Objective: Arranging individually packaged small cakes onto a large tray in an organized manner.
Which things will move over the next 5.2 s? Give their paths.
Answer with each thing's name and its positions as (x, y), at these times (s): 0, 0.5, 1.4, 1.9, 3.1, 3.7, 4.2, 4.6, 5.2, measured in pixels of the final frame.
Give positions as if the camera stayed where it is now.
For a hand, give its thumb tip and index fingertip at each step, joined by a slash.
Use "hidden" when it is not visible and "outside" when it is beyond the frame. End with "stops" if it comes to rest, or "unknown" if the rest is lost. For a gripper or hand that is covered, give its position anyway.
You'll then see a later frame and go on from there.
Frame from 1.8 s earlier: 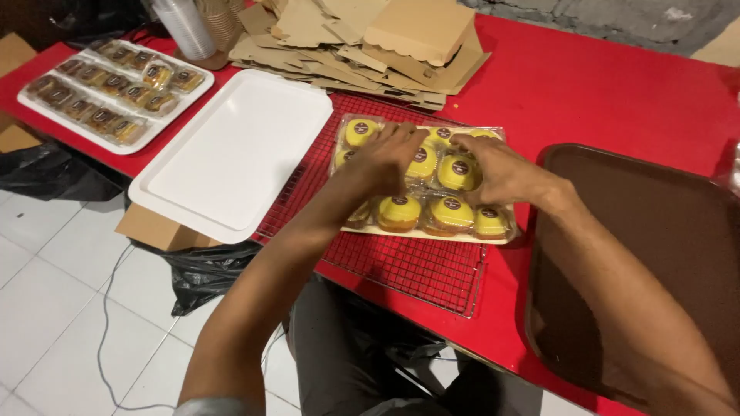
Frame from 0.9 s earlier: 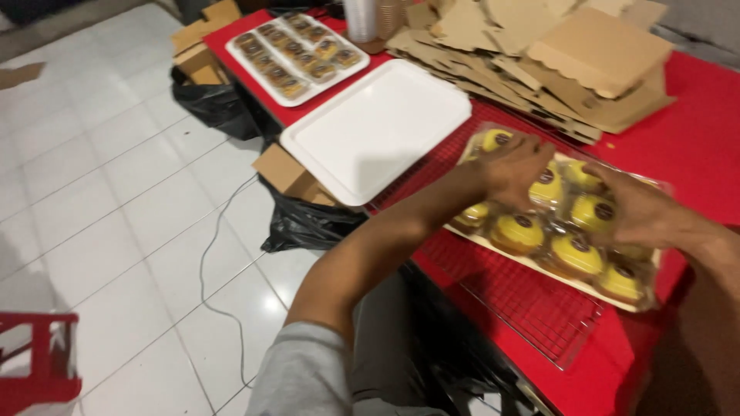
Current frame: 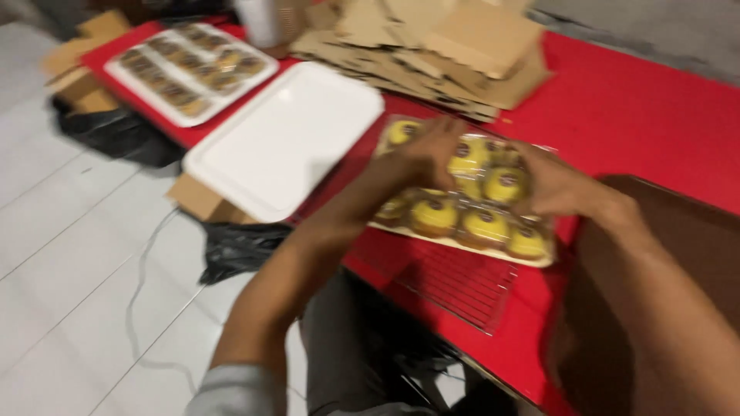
yellow cake in clear box: (467, 158) (570, 162) (622, 203) (625, 201) (635, 196) (635, 194) (639, 195) stops
yellow cake in clear box: (505, 185) (626, 187) (679, 223) (682, 221) (697, 208) stops
left hand: (452, 185)/(459, 140) (547, 190)/(574, 141) (603, 213)/(625, 180) (603, 214)/(629, 176) (618, 206)/(627, 191) (614, 214)/(623, 192) (614, 217)/(627, 190) (616, 211)/(632, 187) (625, 212)/(643, 194)
right hand: (515, 213)/(493, 148) (621, 224)/(639, 156) (677, 253)/(683, 200) (675, 252)/(691, 198) (655, 222)/(661, 184) (650, 230)/(660, 185) (659, 232)/(667, 187) (677, 229)/(704, 182) (685, 239)/(702, 208)

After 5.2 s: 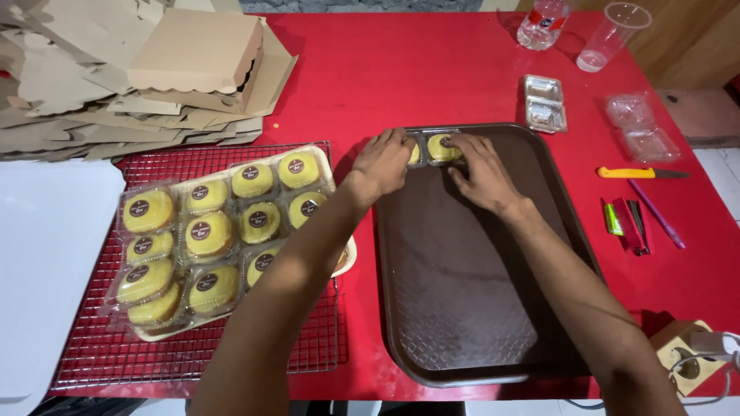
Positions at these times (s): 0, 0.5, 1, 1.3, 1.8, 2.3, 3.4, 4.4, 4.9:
yellow cake in clear box: (147, 210) (147, 210) (161, 205) (162, 205) (168, 200) (165, 204) (320, 143) (479, 158) (498, 141)
yellow cake in clear box: (208, 233) (208, 233) (208, 233) (208, 233) (189, 243) (163, 259) (411, 168) (546, 160) (574, 146)
left hand: (403, 169)/(409, 146) (371, 156)/(370, 122) (157, 236)/(152, 185) (143, 258)/(131, 188) (147, 247)/(142, 188) (147, 234)/(141, 194) (307, 181)/(315, 127) (480, 176)/(475, 143) (502, 158)/(490, 127)
right hand: (451, 173)/(448, 142) (432, 166)/(431, 138) (307, 202)/(275, 156) (304, 195)/(274, 152) (209, 277)/(154, 218) (215, 278)/(150, 215) (433, 173)/(419, 111) (523, 191)/(509, 137) (540, 183)/(518, 136)

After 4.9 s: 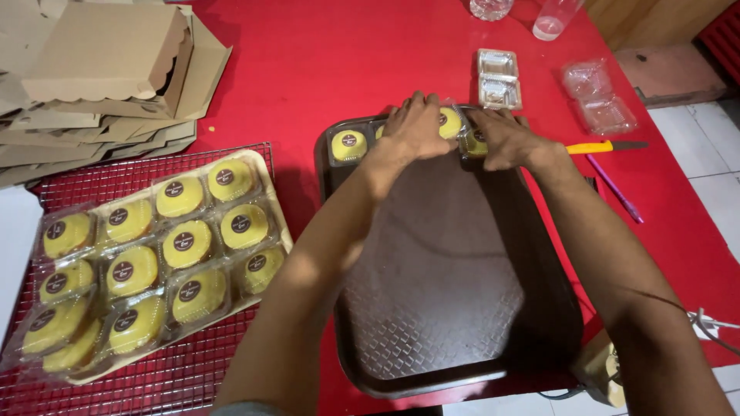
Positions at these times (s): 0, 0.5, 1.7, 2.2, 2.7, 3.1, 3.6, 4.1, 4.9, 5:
yellow cake in clear box: (348, 144) (348, 144) (348, 144) (348, 144) (348, 144) (348, 144) (480, 131) (409, 158) (373, 167) (372, 166)
yellow cake in clear box: (446, 122) (440, 126) (356, 325) (374, 282) (335, 196) (330, 188) (324, 183) (321, 183) (325, 182) (328, 181)
yellow cake in clear box: (478, 141) (519, 283) stops
large dark brown tray: (445, 243) (441, 243) (425, 253) (433, 229) (437, 223) (434, 235) stops
left hand: (448, 142)/(434, 109) (454, 151)/(431, 114) (377, 346)/(351, 284) (395, 302)/(367, 245) (342, 218)/(329, 170) (338, 216)/(322, 164) (338, 210)/(309, 167) (310, 214)/(308, 162) (341, 211)/(332, 159) (334, 199)/(332, 159)
right hand: (494, 164)/(469, 115) (476, 145)/(461, 104) (504, 132)/(507, 124) (538, 145)/(543, 137) (556, 166)/(557, 162) (572, 190)/(573, 192) (462, 148)/(500, 128) (418, 186)/(403, 142) (387, 192)/(367, 155) (384, 192)/(366, 155)

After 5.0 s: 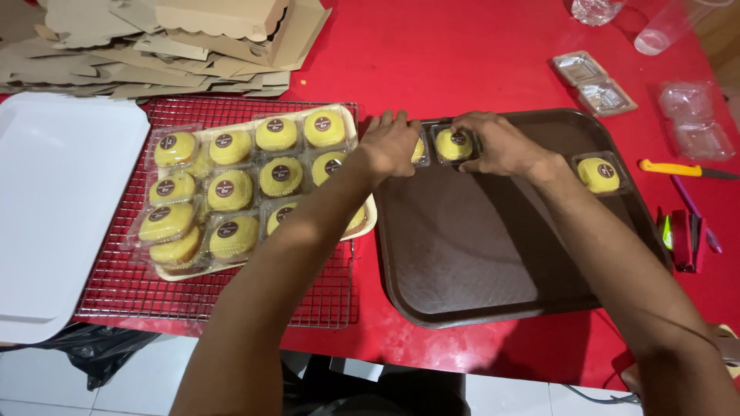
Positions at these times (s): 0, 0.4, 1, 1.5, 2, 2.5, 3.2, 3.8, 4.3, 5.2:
yellow cake in clear box: (599, 174) (599, 174) (599, 174) (607, 174) (529, 153) (517, 150) (496, 137) stops
yellow cake in clear box: (611, 265) (611, 265) (611, 265) (611, 265) (611, 265) (611, 265) (611, 265) (611, 265) (607, 266) (562, 185)
large dark brown tray: (513, 215) (513, 215) (513, 215) (513, 215) (509, 216) (504, 214) (499, 208) stops
left hand: (408, 168)/(413, 130) (401, 167)/(410, 130) (428, 175)/(425, 119) (510, 211)/(518, 165) (498, 305)/(499, 251) (427, 327)/(432, 314) (435, 317)/(443, 303) (427, 313)/(433, 299) (473, 194)/(476, 132) (434, 156)/(441, 118)
right hand: (461, 170)/(450, 131) (457, 168)/(447, 131) (539, 166)/(531, 111) (593, 207)/(615, 166) (532, 180)/(523, 130) (532, 181)/(511, 132) (498, 165)/(494, 124) (500, 164)/(492, 119) (604, 286)/(569, 207) (554, 218)/(566, 165)

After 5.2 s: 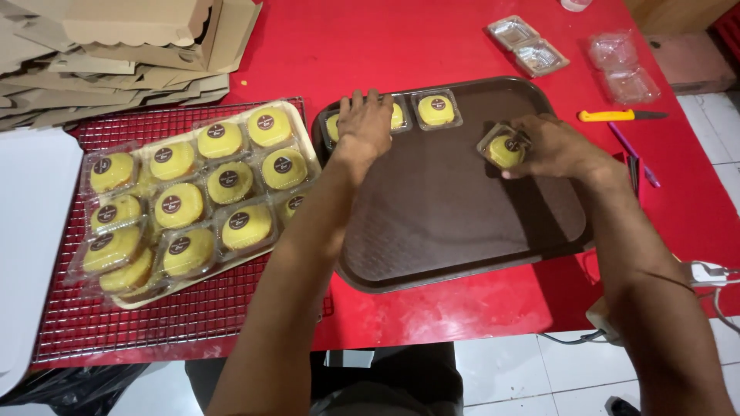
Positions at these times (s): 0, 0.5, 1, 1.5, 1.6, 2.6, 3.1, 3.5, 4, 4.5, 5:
yellow cake in clear box: (505, 149) (500, 153) (500, 153) (500, 153) (503, 145) (489, 116) (483, 107) (478, 104) (472, 103) stops
left hand: (385, 139)/(386, 101) (340, 141)/(349, 98) (343, 139)/(350, 107) (366, 149)/(371, 98) (390, 139)/(396, 95) (399, 139)/(399, 97) (378, 140)/(377, 99) (385, 140)/(380, 102) (388, 136)/(382, 105) (390, 133)/(382, 101) (367, 140)/(366, 98)
right hand: (504, 181)/(509, 129) (458, 137)/(461, 95) (438, 131)/(440, 98) (497, 146)/(495, 118) (516, 167)/(505, 116) (481, 141)/(505, 96) (499, 133)/(485, 93) (497, 130)/(481, 93) (492, 128)/(477, 95) stops

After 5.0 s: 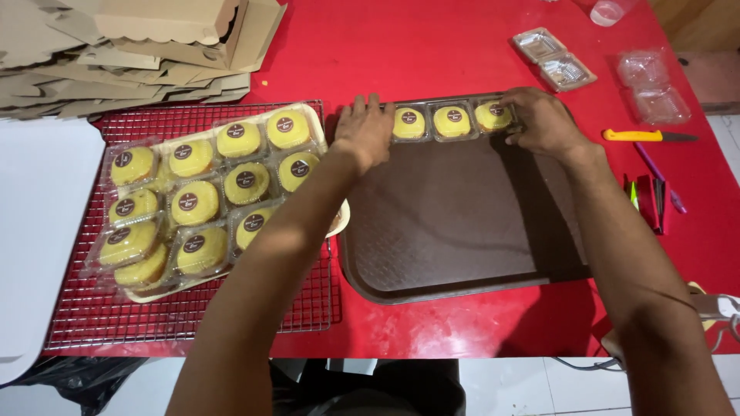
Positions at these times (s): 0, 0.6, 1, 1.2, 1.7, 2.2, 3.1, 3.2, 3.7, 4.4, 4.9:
yellow cake in clear box: (494, 114) (494, 114) (494, 115) (485, 128) stops
yellow cake in clear box: (254, 228) (254, 228) (254, 228) (254, 228) (254, 228) (254, 228) (258, 237) (257, 238) (256, 242) (291, 241) (379, 184)
yellow cake in clear box: (127, 242) (127, 242) (127, 242) (127, 242) (127, 242) (127, 242) (140, 237) (143, 236) (133, 242) (139, 238) (119, 247)
left hand: (386, 149)/(388, 106) (372, 142)/(379, 110) (382, 153)/(381, 108) (394, 175)/(388, 128) (292, 285)/(270, 243) (144, 298)/(84, 231) (162, 269)/(125, 215) (163, 265)/(129, 217) (158, 270)/(125, 219) (156, 261)/(136, 221) (134, 275)/(115, 228)
right hand: (509, 144)/(499, 106) (505, 142)/(500, 111) (500, 144)/(497, 110) (466, 151)/(465, 114) (434, 149)/(437, 117) (263, 275)/(237, 221) (246, 284)/(217, 229) (245, 285)/(217, 230) (252, 288)/(216, 231) (289, 288)/(257, 225) (376, 213)/(368, 165)

